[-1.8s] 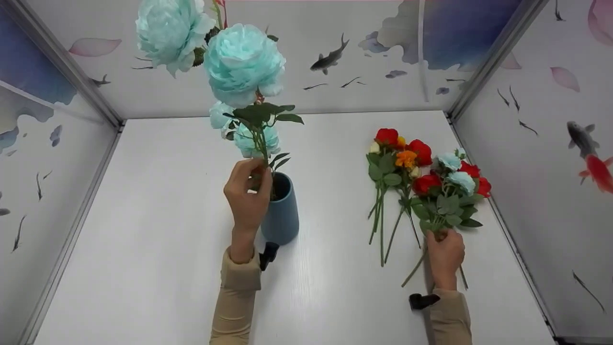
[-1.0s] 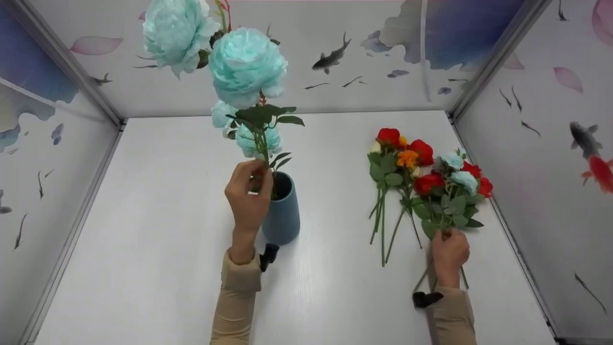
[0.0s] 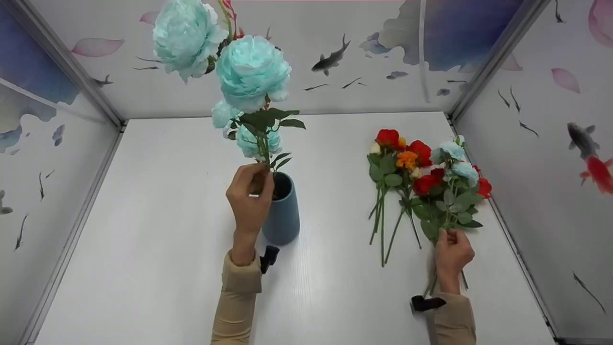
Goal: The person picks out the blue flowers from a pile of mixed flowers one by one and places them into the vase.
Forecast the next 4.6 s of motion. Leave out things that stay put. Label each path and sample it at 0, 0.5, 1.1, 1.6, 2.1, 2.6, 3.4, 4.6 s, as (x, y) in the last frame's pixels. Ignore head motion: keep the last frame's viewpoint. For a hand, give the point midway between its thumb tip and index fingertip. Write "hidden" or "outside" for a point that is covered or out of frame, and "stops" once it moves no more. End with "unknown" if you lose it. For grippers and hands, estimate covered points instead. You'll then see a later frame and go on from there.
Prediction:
light blue peony stem: (248, 92) (249, 93) (251, 99) (253, 106) (262, 114) (326, 130) (306, 126) (332, 149)
left hand: (275, 171) (276, 173) (276, 176) (277, 180) (278, 184) (281, 187) (279, 191) (288, 197)

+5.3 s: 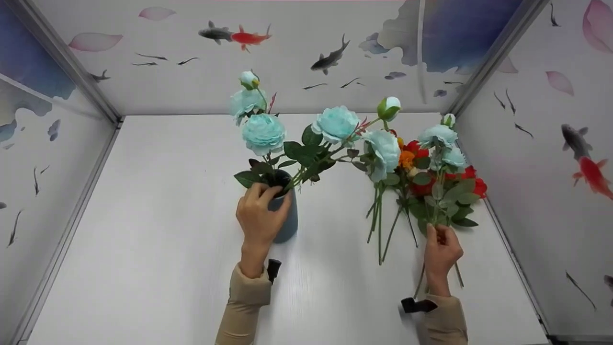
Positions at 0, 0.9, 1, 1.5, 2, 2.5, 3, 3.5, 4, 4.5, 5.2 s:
light blue peony stem: (440, 182) (427, 174) (425, 174) (410, 172) (400, 170) (391, 170) (383, 169) (377, 167) (376, 167) (378, 168) (379, 170)
left hand: (289, 192) (312, 206) (316, 207) (323, 209) (325, 210) (330, 210) (332, 213) (348, 224) (358, 235) (361, 238) (358, 241)
right hand: (435, 226) (421, 222) (419, 222) (406, 221) (395, 222) (386, 222) (380, 219) (371, 218) (367, 216) stops

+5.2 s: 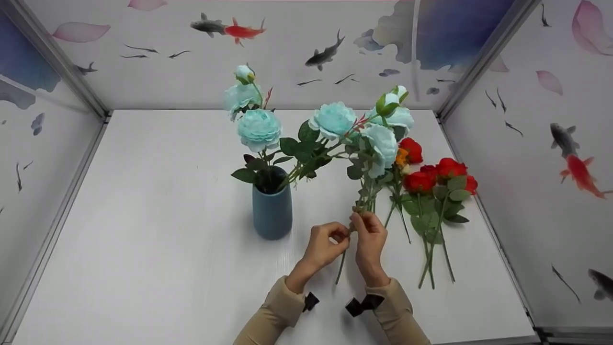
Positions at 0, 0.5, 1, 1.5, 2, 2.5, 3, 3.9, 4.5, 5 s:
light blue peony stem: (374, 167) (378, 169) (380, 170) (382, 152) (316, 99) (256, 79) (230, 75) (254, 96) (252, 108) (270, 115)
left hand: (353, 237) (344, 238) (337, 237) (329, 225) (304, 192) (276, 168) (271, 160) (273, 169) (274, 175) (275, 178)
right hand: (358, 214) (363, 218) (376, 217) (375, 217) (374, 219) (373, 219) (372, 220) (365, 218) (337, 208) (325, 204)

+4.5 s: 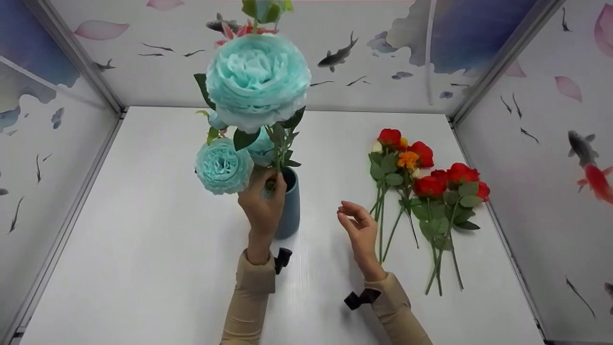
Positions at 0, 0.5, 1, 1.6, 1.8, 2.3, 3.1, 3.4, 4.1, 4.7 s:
light blue peony stem: (264, 107) (281, 114) (291, 118) (274, 120) (230, 126) (247, 123) (268, 127) (246, 154) (256, 182) (254, 179)
left hand: (283, 174) (284, 177) (285, 181) (287, 183) (286, 184) (286, 182) (289, 190) (289, 188) (284, 183) (281, 183)
right hand: (345, 209) (333, 205) (320, 197) (306, 186) (305, 186) (302, 185) stops

